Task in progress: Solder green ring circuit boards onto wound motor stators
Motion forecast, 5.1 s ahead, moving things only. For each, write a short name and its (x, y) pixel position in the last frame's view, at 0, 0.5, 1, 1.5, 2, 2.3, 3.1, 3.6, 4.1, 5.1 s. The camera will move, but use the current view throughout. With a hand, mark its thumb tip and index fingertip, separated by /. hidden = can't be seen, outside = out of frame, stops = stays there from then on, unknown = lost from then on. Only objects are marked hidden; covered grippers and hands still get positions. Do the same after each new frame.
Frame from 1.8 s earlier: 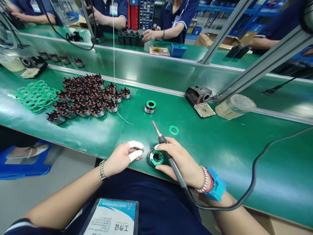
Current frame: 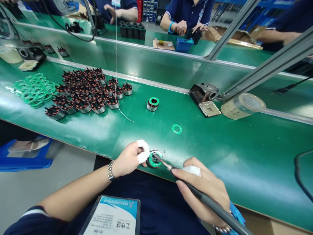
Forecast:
soldering iron: (202, 196) (200, 197) (221, 193) (265, 132) (230, 184) (212, 202) (216, 203) (211, 202) (207, 199) (170, 165)
solder wire: (116, 73) (116, 73) (116, 73) (116, 73) (107, 63) (132, 74) (128, 62) stops
left hand: (152, 153)/(147, 155) (152, 152)/(148, 154) (151, 152)/(147, 154) (153, 152)/(150, 155) (132, 123)/(131, 125) (146, 151)/(146, 153) (144, 150)/(146, 145) (152, 153)/(149, 153) (151, 153)/(150, 153) (148, 156)/(151, 156)
right hand: (181, 178)/(171, 173) (178, 178)/(168, 173) (196, 175)/(188, 168) (251, 115)/(252, 110) (206, 167)/(205, 155) (189, 182)/(181, 176) (191, 180)/(184, 175) (185, 180)/(178, 175) (182, 177)/(175, 172) (156, 165)/(158, 150)

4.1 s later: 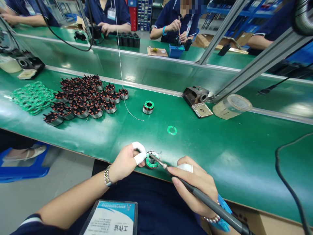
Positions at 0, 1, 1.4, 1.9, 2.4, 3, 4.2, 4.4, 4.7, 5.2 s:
soldering iron: (198, 193) (165, 165) (165, 165) (166, 166) (165, 166) (172, 167) (171, 165) (172, 163) (173, 167) (173, 167)
stator with green board: (152, 160) (152, 159) (152, 159) (152, 159) (152, 157) (155, 159) (155, 158) (152, 152) (156, 157) (157, 157)
left hand: (147, 155)/(146, 154) (144, 157)/(147, 157) (144, 159)/(142, 159) (142, 158)/(144, 154) (143, 161)/(148, 155) (144, 156)/(150, 152) (143, 163)/(151, 152) (144, 160)/(146, 150) (146, 161)/(152, 156) (147, 154)/(148, 155)
right hand: (176, 175)/(168, 170) (152, 165)/(153, 151) (152, 165)/(153, 151) (152, 164)/(152, 152) (151, 163)/(154, 153) (157, 165)/(157, 150) (155, 164)/(156, 149) (157, 160)/(160, 146) (159, 163)/(159, 150) (158, 163)/(159, 150)

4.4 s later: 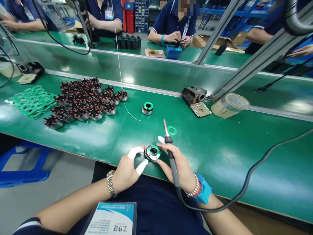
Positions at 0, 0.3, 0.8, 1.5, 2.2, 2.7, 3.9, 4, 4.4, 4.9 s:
soldering iron: (173, 163) (173, 167) (174, 167) (172, 166) (201, 142) (242, 122) (185, 143) (185, 149) (179, 161) (176, 165)
stator with green board: (152, 153) (158, 161) (161, 159) (162, 156) (168, 108) (174, 77) (135, 75) stops
copper-wound stator: (123, 96) (123, 96) (123, 96) (123, 96) (123, 96) (123, 96) (136, 103) (143, 119) (144, 149) (142, 151)
green ring circuit board: (172, 131) (172, 131) (172, 131) (172, 131) (172, 131) (172, 131) (174, 137) (174, 143) (167, 156) (163, 155)
left hand: (145, 161)/(147, 150) (146, 161)/(152, 156) (148, 155)/(149, 156) (149, 153)/(148, 158) (152, 122)/(156, 101) (160, 95)/(161, 77) (137, 108)/(138, 109) (141, 120)/(145, 124) (132, 159)/(139, 141) (145, 159)/(145, 142)
right hand: (158, 160)/(160, 147) (159, 163)/(160, 150) (159, 163)/(159, 150) (158, 162)/(159, 150) (184, 139)/(190, 127) (229, 113)/(230, 110) (178, 139)/(175, 133) (178, 145)/(174, 138) (168, 159)/(166, 148) (164, 157)/(163, 150)

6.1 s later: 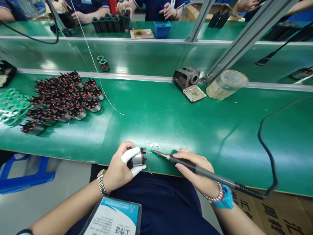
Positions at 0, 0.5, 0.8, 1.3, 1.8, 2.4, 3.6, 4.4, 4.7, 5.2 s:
soldering iron: (200, 170) (196, 169) (196, 170) (197, 171) (197, 171) (249, 123) (178, 151) (154, 157) (152, 160) (152, 158)
copper-wound stator: (138, 157) (138, 157) (138, 156) (138, 157) (139, 156) (139, 157) (140, 151) (137, 150) stops
green ring circuit board: (155, 149) (155, 149) (155, 149) (155, 149) (155, 149) (155, 149) (156, 148) (145, 150) stops
left hand: (142, 162)/(141, 149) (142, 162)/(141, 148) (142, 162)/(140, 148) (142, 162)/(140, 149) (141, 162)/(140, 149) (141, 160)/(139, 149) (146, 159)/(142, 140) (143, 156)/(145, 140) (144, 157)/(144, 139) (143, 155)/(143, 138)
right hand: (177, 160)/(173, 158) (174, 162)/(170, 160) (174, 162)/(169, 160) (174, 161)/(168, 159) (176, 163)/(170, 160) (225, 111)/(225, 104) (157, 157)/(163, 136) (138, 156)/(139, 139) (138, 157)/(134, 144) (136, 155)/(134, 144)

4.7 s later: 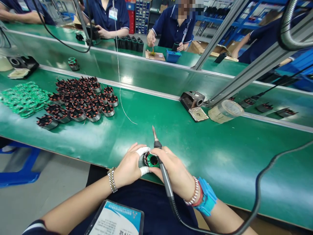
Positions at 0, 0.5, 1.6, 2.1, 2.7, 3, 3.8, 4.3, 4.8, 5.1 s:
soldering iron: (163, 170) (164, 168) (175, 181) (169, 168) (164, 169) (185, 177) (197, 182) (199, 180) (174, 169) (174, 175)
copper-wound stator: (146, 159) (147, 159) (151, 159) (153, 161) (150, 162) (153, 161) (152, 160) (152, 160) (154, 161) (153, 165)
left hand: (151, 167)/(153, 149) (150, 165)/(152, 148) (154, 166)/(149, 149) (151, 154)/(149, 156) (152, 153)/(147, 155) (151, 153)/(146, 153) (150, 153)/(146, 153) (151, 153)/(146, 153) (148, 171)/(151, 170) (150, 164)/(148, 164)
right hand: (149, 166)/(147, 153) (148, 163)/(148, 152) (163, 171)/(162, 163) (154, 166)/(157, 152) (155, 158)/(153, 155) (167, 163)/(166, 160) (175, 170)/(168, 166) (177, 165)/(172, 159) (157, 164)/(156, 154) (156, 164)/(157, 155)

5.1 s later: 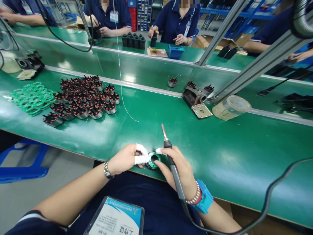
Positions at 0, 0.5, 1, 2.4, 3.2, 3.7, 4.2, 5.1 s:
soldering iron: (174, 170) (161, 169) (196, 178) (202, 180) (208, 189) (212, 199) (200, 198) (169, 166)
solder wire: (120, 74) (120, 74) (120, 74) (120, 75) (115, 69) (126, 92) (125, 93) (115, 79)
left hand: (151, 160)/(149, 160) (151, 157)/(147, 159) (147, 155)/(146, 157) (131, 122)/(133, 119) (131, 118)/(131, 118) (141, 159)/(138, 162) (140, 158)/(138, 161) (145, 166)/(146, 165)
right hand: (157, 160)/(158, 151) (153, 156)/(146, 153) (176, 165)/(170, 156) (181, 165)/(176, 155) (186, 175)/(179, 158) (187, 182)/(178, 174) (179, 181)/(168, 178) (161, 163)/(151, 159)

